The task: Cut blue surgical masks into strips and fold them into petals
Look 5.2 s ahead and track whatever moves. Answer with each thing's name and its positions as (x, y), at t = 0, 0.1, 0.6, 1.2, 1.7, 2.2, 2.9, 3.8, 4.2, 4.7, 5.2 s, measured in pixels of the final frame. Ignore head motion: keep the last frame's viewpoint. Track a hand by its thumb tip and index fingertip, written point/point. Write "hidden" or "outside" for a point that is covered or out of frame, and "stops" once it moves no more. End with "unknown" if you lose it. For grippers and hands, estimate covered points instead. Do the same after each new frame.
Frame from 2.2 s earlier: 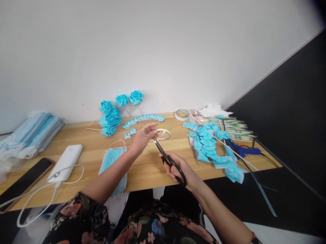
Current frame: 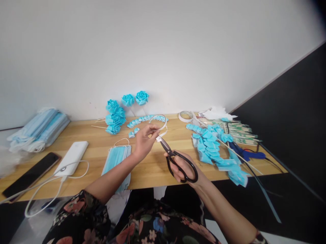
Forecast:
black-handled scissors: (174, 157) (175, 157) (175, 158) (178, 161) (186, 164) (181, 171) (178, 171) (173, 170) (173, 167) (173, 148) (182, 147)
thin white tape ring: (158, 123) (157, 123) (160, 131) (152, 131) (156, 140) (151, 132) (145, 132) (144, 135) (141, 134) (140, 139) (144, 138)
left hand: (160, 131)/(159, 129) (159, 131)/(159, 130) (163, 137)/(169, 136) (160, 135)/(167, 137) (167, 142)/(174, 142) (166, 141)/(166, 142) (162, 146)/(163, 148) (158, 149)/(162, 153) (154, 134)/(153, 134) (141, 124)/(143, 123) (148, 133)/(150, 123)
right hand: (174, 156)/(164, 155) (174, 157)/(165, 155) (174, 160)/(166, 159) (176, 163)/(168, 161) (189, 159)/(177, 164) (195, 171)/(171, 169) (184, 177)/(168, 169) (180, 173)/(164, 171) (167, 177)/(163, 164) (176, 153)/(172, 144) (149, 141)/(145, 140)

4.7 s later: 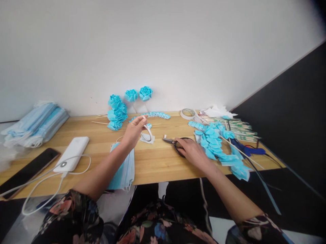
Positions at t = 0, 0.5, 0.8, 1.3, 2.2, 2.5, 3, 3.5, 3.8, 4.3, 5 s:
black-handled scissors: (177, 144) (186, 143) stops
thin white tape ring: (145, 134) (151, 133) (150, 134) (152, 133) (151, 139) (151, 142) (152, 142) (151, 143) (151, 141) (150, 142) (160, 127)
left hand: (147, 118)/(148, 118) (155, 127)/(156, 117) (148, 127)/(152, 119) (147, 133)/(152, 123) (147, 135)/(153, 125) (148, 136)/(154, 125) (149, 138)/(154, 125) (149, 139)/(155, 126) (149, 138)/(154, 124) (150, 139)/(155, 125) (146, 133)/(149, 120)
right hand: (180, 149)/(176, 140) (155, 134)/(151, 134) (152, 136)/(153, 141) (157, 130)/(160, 138) (157, 132)/(152, 133) (155, 136)/(154, 138) (159, 131)/(159, 135) (155, 135)/(155, 137) (159, 132)/(158, 135) (153, 137)/(153, 139) (162, 130)/(160, 120)

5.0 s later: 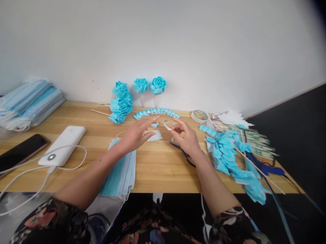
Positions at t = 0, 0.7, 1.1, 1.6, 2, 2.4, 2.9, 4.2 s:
black-handled scissors: (182, 150) (185, 152) (185, 151) (187, 152) (192, 148) stops
thin white tape ring: (169, 127) (185, 128) stops
blue and white mask fabric square: (155, 136) (155, 136) (155, 136) (155, 136) (151, 136) (155, 126) (150, 127) (152, 126)
left hand: (154, 133)/(159, 118) (154, 133)/(160, 127) (154, 134)/(160, 130) (148, 127)/(152, 127) (148, 125)/(148, 130) (149, 121)/(151, 132) (154, 128)/(156, 127) (158, 131)/(159, 125)
right hand: (171, 131)/(170, 119) (188, 158)/(185, 147) (201, 144)/(186, 145) (194, 146)/(191, 140) (159, 141)/(158, 140) (162, 127)/(162, 130) (161, 134)/(156, 132) (162, 131)/(161, 132)

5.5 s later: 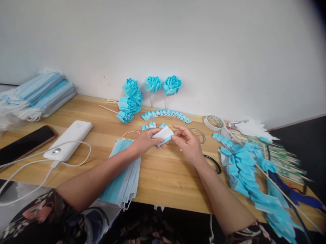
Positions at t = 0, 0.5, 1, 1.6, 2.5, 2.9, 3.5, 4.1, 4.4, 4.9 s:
left hand: (167, 140)/(168, 135) (165, 140)/(167, 134) (160, 134)/(162, 123) (164, 132)/(161, 141) (161, 130)/(162, 138) (163, 132)/(163, 139) (164, 133)/(162, 141) stops
right hand: (172, 136)/(172, 127) (175, 133)/(170, 128) (169, 141)/(166, 135) (167, 139)/(168, 138) (170, 136)/(169, 137) (169, 138)/(168, 133) (170, 137)/(170, 127) (170, 139)/(167, 141) (170, 139)/(166, 140) (169, 140)/(168, 133)

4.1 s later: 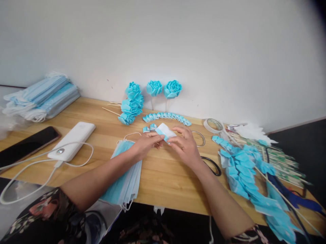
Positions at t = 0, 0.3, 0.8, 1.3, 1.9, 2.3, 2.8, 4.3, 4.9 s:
right hand: (171, 140)/(167, 143) (170, 140)/(167, 141) (170, 141)/(169, 135) (170, 141)/(167, 141) (172, 137)/(172, 133) (170, 139)/(168, 133) (169, 139)/(171, 141) (171, 139)/(174, 133) (169, 140)/(170, 140)

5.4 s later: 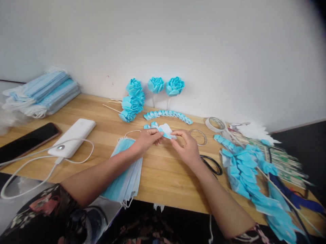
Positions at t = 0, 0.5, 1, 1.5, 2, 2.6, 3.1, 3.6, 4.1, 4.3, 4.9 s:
blue and white mask fabric square: (166, 131) (166, 131) (166, 131) (167, 131) (168, 133) (170, 135) (168, 141) (166, 141) stops
left hand: (166, 133)/(164, 140) (166, 134)/(165, 143) (168, 136)/(166, 144) (168, 138)/(165, 144) (166, 140)/(163, 145) (168, 137)/(164, 144) (167, 138)/(165, 145) (168, 135)/(163, 143) stops
right hand: (173, 139)/(171, 136) (172, 139)/(170, 139) (173, 136)/(173, 137) (173, 136)/(173, 133) (171, 138)/(171, 126) (171, 137)/(170, 128) (172, 137)/(172, 136) (174, 140)/(170, 140) (173, 141)/(168, 141) (172, 141)/(167, 141) (171, 138)/(170, 142)

